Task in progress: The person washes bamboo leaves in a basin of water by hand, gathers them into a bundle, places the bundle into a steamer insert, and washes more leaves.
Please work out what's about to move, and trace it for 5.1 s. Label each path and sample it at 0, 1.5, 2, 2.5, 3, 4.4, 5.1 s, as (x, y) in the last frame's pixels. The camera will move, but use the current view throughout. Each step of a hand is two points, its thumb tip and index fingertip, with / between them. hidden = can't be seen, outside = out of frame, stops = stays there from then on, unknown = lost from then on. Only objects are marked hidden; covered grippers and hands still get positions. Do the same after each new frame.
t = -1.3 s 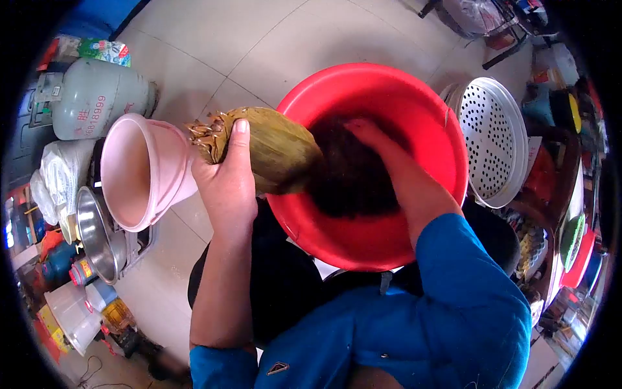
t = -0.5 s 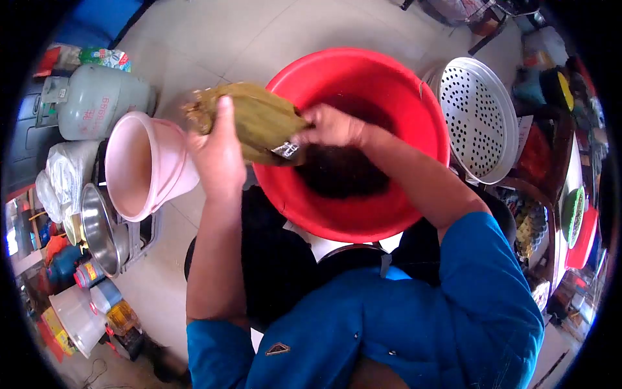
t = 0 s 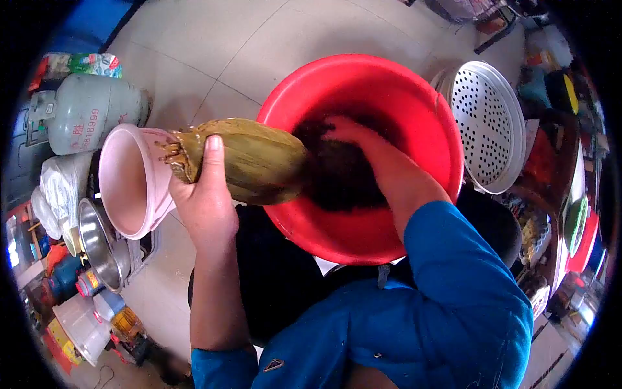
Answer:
bundle of green bamboo leaves: (243, 161) (242, 161) (245, 149) (263, 147) (267, 138) (281, 152) (246, 158)
left hand: (209, 137)/(211, 128) (188, 143)/(188, 133) (218, 126)/(218, 118) (240, 118)/(237, 112) (248, 106)/(246, 99) (276, 135)/(269, 115) (212, 137)/(213, 126)
right hand: (323, 139)/(322, 125) (338, 152)/(335, 142) (334, 125)/(331, 114) (344, 126)/(346, 116) (322, 132)/(312, 132) (278, 149)/(275, 159) (328, 139)/(328, 114)

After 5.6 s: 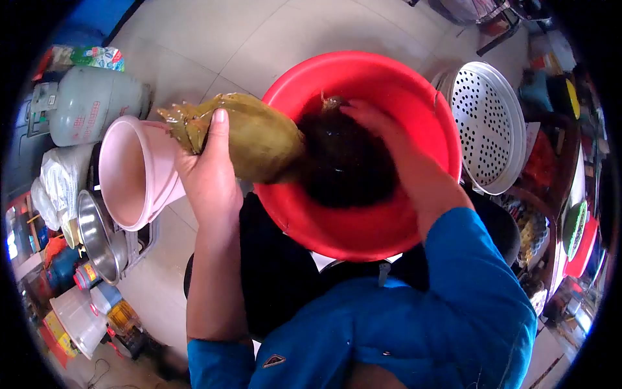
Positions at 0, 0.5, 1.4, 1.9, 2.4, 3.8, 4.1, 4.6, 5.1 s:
bundle of green bamboo leaves: (243, 136) (272, 145) (237, 142) (250, 143) (272, 139) (266, 140) (240, 137) (237, 146) (247, 139)
left hand: (217, 111)/(213, 103) (265, 127)/(255, 108) (211, 120)/(210, 112) (228, 115)/(226, 109) (252, 114)/(250, 106) (233, 110)/(233, 102) (207, 117)/(198, 107) (207, 124)/(209, 116) (228, 113)/(223, 107)
right hand: (340, 111)/(336, 108) (274, 130)/(266, 131) (335, 130)/(332, 120) (339, 112)/(338, 99) (283, 112)/(272, 121) (272, 130)/(272, 135) (289, 157)/(287, 143) (322, 140)/(323, 116) (340, 128)/(343, 124)

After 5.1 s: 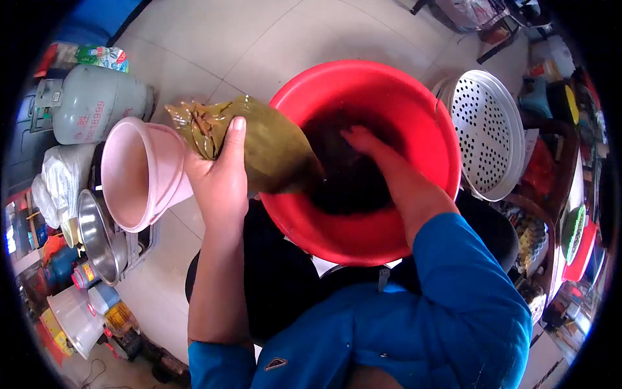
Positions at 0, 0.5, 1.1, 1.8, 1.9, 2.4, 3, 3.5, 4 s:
bundle of green bamboo leaves: (255, 144) (282, 141) (252, 147) (266, 141) (263, 140) (277, 144) (251, 144) (262, 132) (278, 140)
left hand: (236, 118)/(232, 111) (262, 107)/(263, 98) (227, 123)/(223, 112) (250, 116)/(249, 111) (246, 114)/(246, 109) (263, 122)/(259, 111) (230, 122)/(227, 112) (243, 107)/(244, 101) (265, 117)/(259, 104)
right hand: (342, 136)/(345, 131) (288, 140)/(293, 141) (339, 136)/(341, 131) (349, 124)/(354, 113) (351, 109)/(353, 103) (282, 145)/(277, 142) (340, 121)/(348, 104) (349, 113)/(339, 110) (272, 126)/(270, 128)

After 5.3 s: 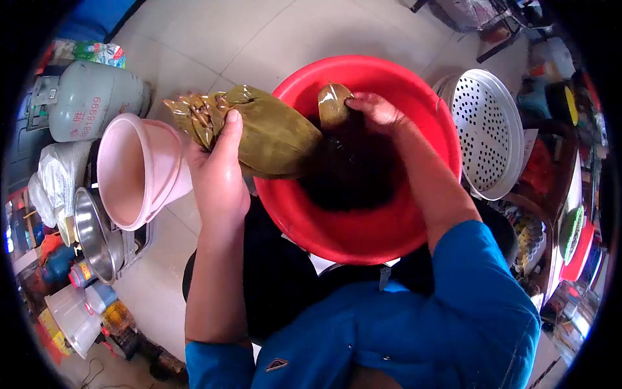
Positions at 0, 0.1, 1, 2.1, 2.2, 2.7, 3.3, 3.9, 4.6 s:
bundle of green bamboo leaves: (253, 131) (254, 130) (244, 143) (279, 136) (268, 137) (243, 143) (262, 133) (294, 134) (236, 151)
left hand: (232, 111)/(227, 98) (239, 108)/(234, 98) (211, 126)/(206, 112) (270, 121)/(261, 105) (261, 122)/(255, 110) (218, 126)/(215, 114) (247, 112)/(240, 102) (281, 123)/(270, 104) (209, 135)/(201, 119)
right hand: (348, 101)/(337, 103) (341, 106)/(331, 109) (336, 139)/(340, 127) (282, 129)/(277, 133) (285, 150)/(280, 141) (325, 135)/(333, 112) (345, 126)/(349, 117) (299, 129)/(295, 131) (332, 131)/(339, 114)

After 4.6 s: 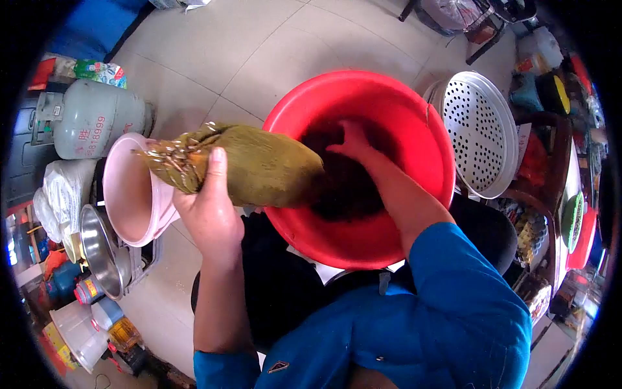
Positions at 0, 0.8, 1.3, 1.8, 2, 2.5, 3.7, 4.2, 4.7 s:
bundle of green bamboo leaves: (241, 165) (259, 150) (250, 150) (253, 160) (255, 153) (261, 150) (248, 151) (259, 150) (246, 157)
left hand: (216, 151)/(209, 137) (250, 124)/(240, 116) (225, 139)/(218, 127) (235, 142)/(230, 130) (239, 138)/(232, 126) (248, 127)/(240, 117) (231, 137)/(225, 125) (247, 126)/(237, 116) (218, 136)/(210, 122)
right hand: (330, 144)/(335, 127) (317, 148)/(308, 152) (318, 177)/(315, 169) (326, 146)/(330, 129) (336, 142)/(336, 141) (330, 158)/(317, 152) (333, 142)/(334, 135) (319, 147)/(304, 149) (333, 184)/(337, 182)

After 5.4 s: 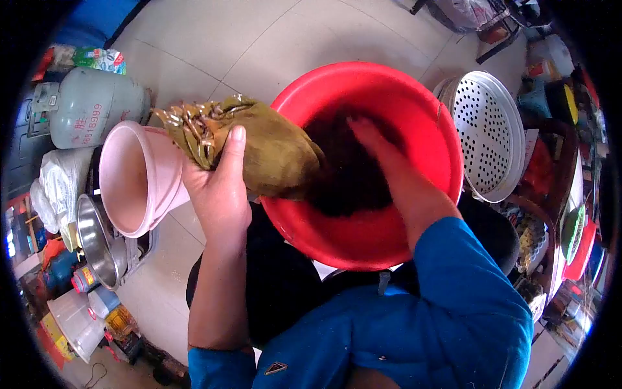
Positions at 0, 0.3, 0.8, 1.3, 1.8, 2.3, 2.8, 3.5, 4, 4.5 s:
bundle of green bamboo leaves: (251, 148) (259, 146) (249, 143) (240, 153) (249, 146) (249, 147) (239, 152) (260, 147) (243, 155) (238, 150)
left hand: (237, 129)/(225, 114) (243, 120)/(233, 108) (223, 127)/(214, 114) (218, 137)/(210, 121) (232, 120)/(222, 110) (226, 128)/(215, 116) (215, 134)/(209, 120) (252, 122)/(241, 109) (212, 136)/(194, 120) (221, 135)/(213, 121)
right hand: (344, 121)/(343, 118) (332, 137)/(316, 138) (320, 173)/(318, 168) (330, 134)/(334, 121) (344, 127)/(334, 128) (302, 172)/(292, 159) (330, 131)/(334, 118) (316, 142)/(306, 137) (331, 181)/(328, 172) (341, 128)/(342, 119)

